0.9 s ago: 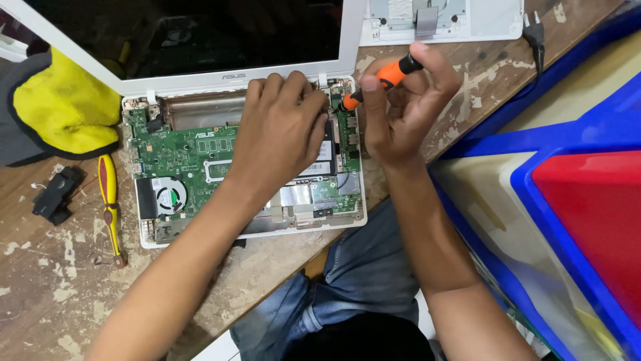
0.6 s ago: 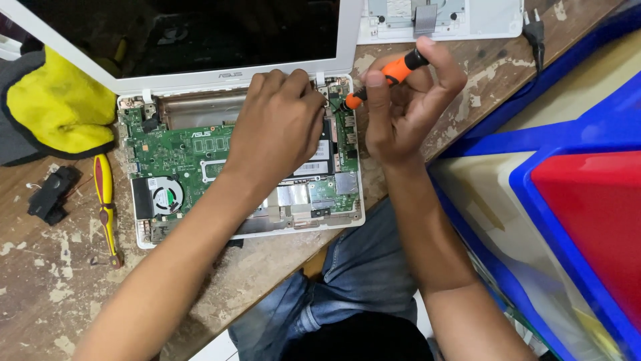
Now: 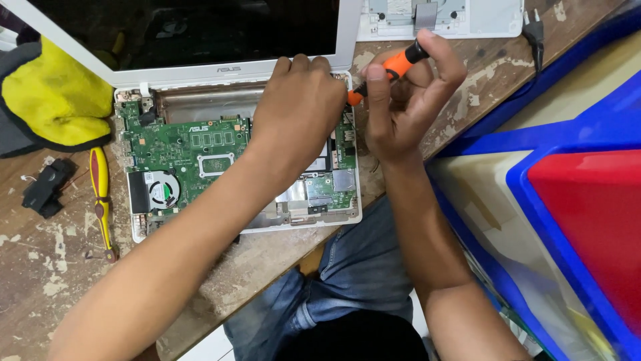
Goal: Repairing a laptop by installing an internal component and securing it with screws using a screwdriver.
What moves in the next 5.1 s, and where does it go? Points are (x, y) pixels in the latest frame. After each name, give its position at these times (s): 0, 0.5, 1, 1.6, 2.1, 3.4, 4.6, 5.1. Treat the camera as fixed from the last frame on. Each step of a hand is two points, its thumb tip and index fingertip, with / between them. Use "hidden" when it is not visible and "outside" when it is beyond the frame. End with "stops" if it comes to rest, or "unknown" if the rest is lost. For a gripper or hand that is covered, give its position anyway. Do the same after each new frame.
orange and black screwdriver: (389, 70) (390, 71) (384, 71) (372, 70) (374, 67) (371, 70) (332, 91) (319, 86)
left hand: (312, 99)/(320, 107) (312, 100)/(315, 99) (303, 167)/(295, 170) (300, 136)/(294, 121) (310, 109)/(313, 99) (308, 234)/(301, 257) (307, 151)/(292, 114) (306, 151)/(291, 114)
right hand: (378, 68)/(420, 39) (384, 66)/(425, 36) (383, 65)/(426, 39) (365, 57)/(399, 42) (365, 53)/(400, 34) (365, 59)/(406, 36) (321, 93)/(346, 70) (297, 105)/(322, 72)

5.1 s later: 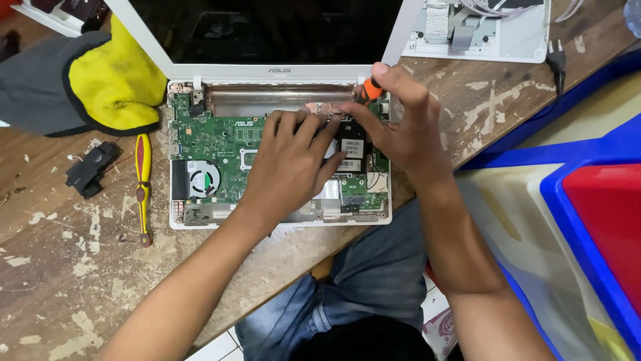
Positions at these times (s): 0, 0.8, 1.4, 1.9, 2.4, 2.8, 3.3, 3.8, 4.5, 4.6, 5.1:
orange and black screwdriver: (371, 92) (365, 98) (370, 94) (368, 94) (355, 95) (358, 94) (360, 95) (369, 92) (362, 92) (366, 90) (367, 97)
right hand: (343, 109)/(380, 79) (345, 116)/(372, 72) (361, 111)/(392, 60) (362, 108)/(390, 57) (350, 110)/(367, 60) (352, 108)/(372, 59) (354, 108)/(376, 57) (357, 110)/(393, 55) (355, 107)/(375, 55) (358, 107)/(388, 55) (362, 111)/(385, 64)

